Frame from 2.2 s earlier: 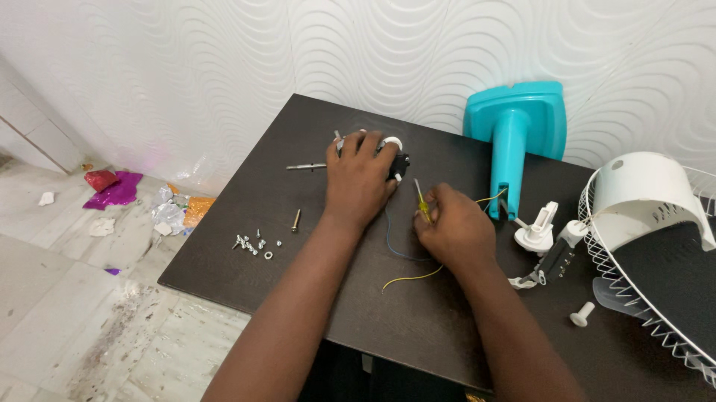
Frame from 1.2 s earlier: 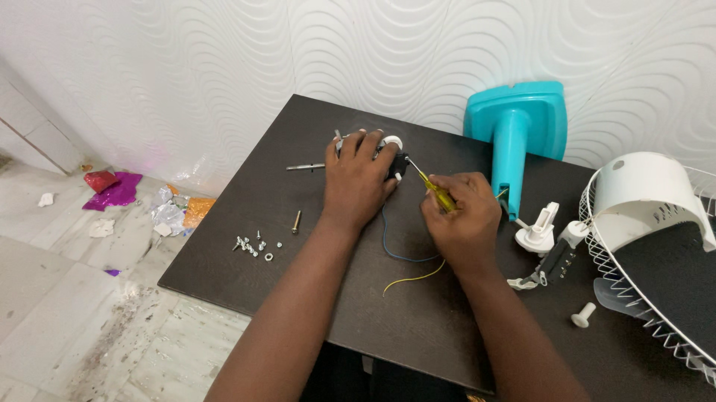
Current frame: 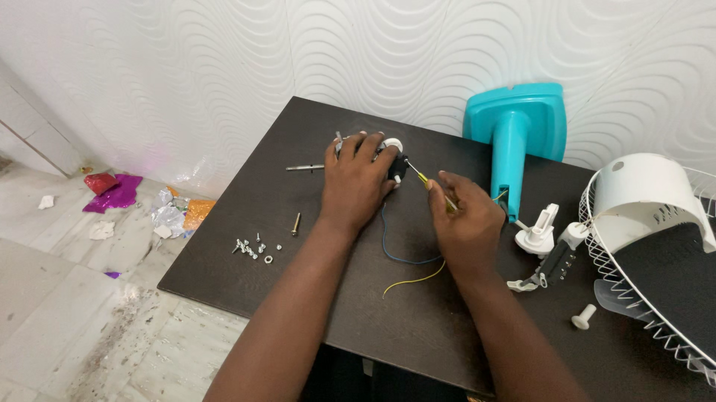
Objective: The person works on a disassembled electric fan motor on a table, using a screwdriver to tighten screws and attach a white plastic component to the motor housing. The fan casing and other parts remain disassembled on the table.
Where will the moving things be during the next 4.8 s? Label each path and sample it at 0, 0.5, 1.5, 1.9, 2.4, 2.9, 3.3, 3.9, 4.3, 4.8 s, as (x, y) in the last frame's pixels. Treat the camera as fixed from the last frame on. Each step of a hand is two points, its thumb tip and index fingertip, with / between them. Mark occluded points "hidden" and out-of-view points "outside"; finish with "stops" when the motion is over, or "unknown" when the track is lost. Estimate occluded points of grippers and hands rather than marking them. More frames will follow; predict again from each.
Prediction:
left hand: (394, 185)/(394, 148) (391, 183)/(400, 149) (392, 179)/(406, 149) (387, 180)/(402, 150) (391, 186)/(388, 138) (384, 182)/(387, 137) (383, 180)/(389, 137) (384, 183)/(389, 140) (383, 181)/(390, 138) (384, 182)/(383, 134)
right hand: (431, 184)/(442, 173) (419, 194)/(432, 182) (421, 192)/(430, 178) (420, 187)/(430, 177) (418, 194)/(434, 186) (425, 187)/(435, 181) (424, 187)/(433, 181) (418, 190)/(430, 191) (424, 187)/(425, 195) (426, 191)/(436, 182)

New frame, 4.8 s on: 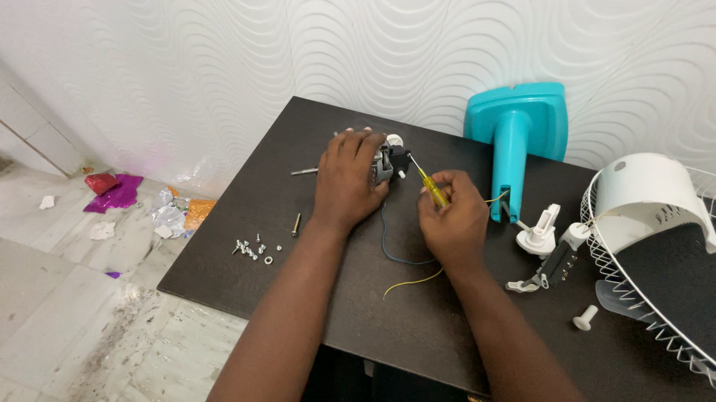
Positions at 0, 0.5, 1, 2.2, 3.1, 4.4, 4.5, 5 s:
right hand: (425, 191)/(435, 183) (426, 181)/(428, 188) (420, 187)/(435, 180) (427, 181)/(432, 190) (417, 196)/(433, 190) (429, 183)/(419, 199) (427, 184)/(422, 198) (425, 185)/(432, 194)

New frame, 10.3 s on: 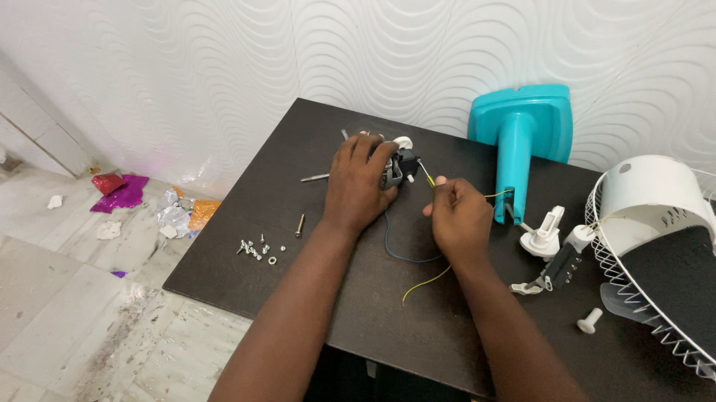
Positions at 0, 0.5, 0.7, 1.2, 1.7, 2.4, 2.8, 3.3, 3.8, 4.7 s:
right hand: (437, 179)/(435, 196) (432, 184)/(431, 191) (430, 181)/(431, 187) (434, 182)/(439, 181) (424, 188)/(435, 184) (424, 192)/(433, 189) (428, 187)/(436, 177) (438, 179)/(443, 177) (431, 181)/(439, 180) (432, 183)/(440, 178)

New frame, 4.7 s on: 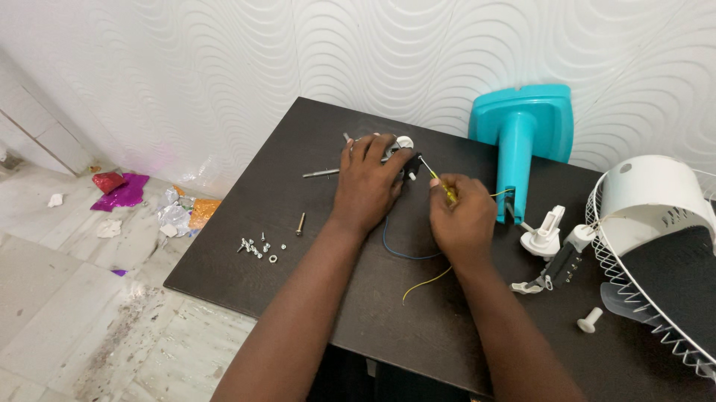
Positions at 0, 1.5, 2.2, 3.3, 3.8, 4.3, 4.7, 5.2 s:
yellow-handled screwdriver: (440, 182) (438, 183) (436, 185) (416, 195) (399, 208) (395, 212) stops
left hand: (401, 177)/(409, 151) (400, 180)/(408, 153) (401, 177)/(407, 152) (369, 189)/(372, 172) (336, 216)/(337, 201) (271, 225)/(274, 211) (257, 233)/(252, 224) (265, 236)/(255, 235)
right hand: (434, 182)/(442, 178) (431, 184)/(444, 183) (427, 187)/(438, 192) (410, 201)/(420, 202) (393, 213)/(404, 212) (389, 218)/(401, 217) (386, 220)/(397, 220) (387, 221)/(396, 221)

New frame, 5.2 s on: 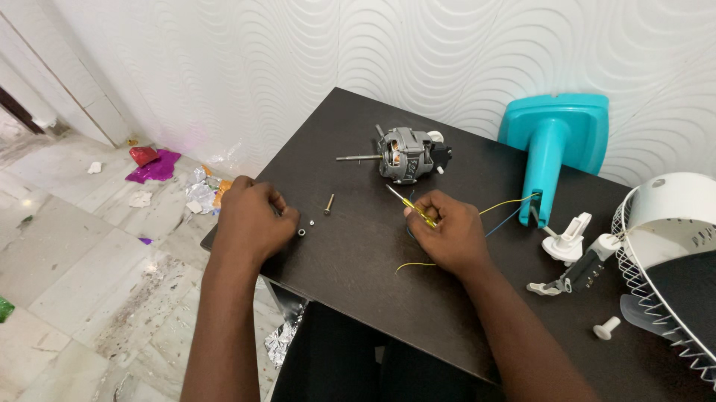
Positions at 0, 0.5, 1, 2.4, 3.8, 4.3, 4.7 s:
yellow-handled screwdriver: (413, 207) (413, 207) (422, 187) (455, 186) (464, 187) (470, 183) (472, 180)
gray metal fan motor: (405, 154) (405, 154) (405, 154) (414, 159) (423, 169) (423, 166) (422, 163)
left hand: (288, 214)/(279, 212) (284, 211)/(280, 210) (362, 184)/(361, 181) (423, 193)/(417, 138) (430, 197)/(416, 142) (435, 196)/(411, 141) (439, 192)/(409, 138)
right hand: (408, 214)/(417, 215) (408, 214)/(418, 215) (420, 199)/(425, 198) (439, 189)/(441, 188) (447, 187)/(449, 187) (454, 186)/(455, 184) (456, 185)/(456, 185)

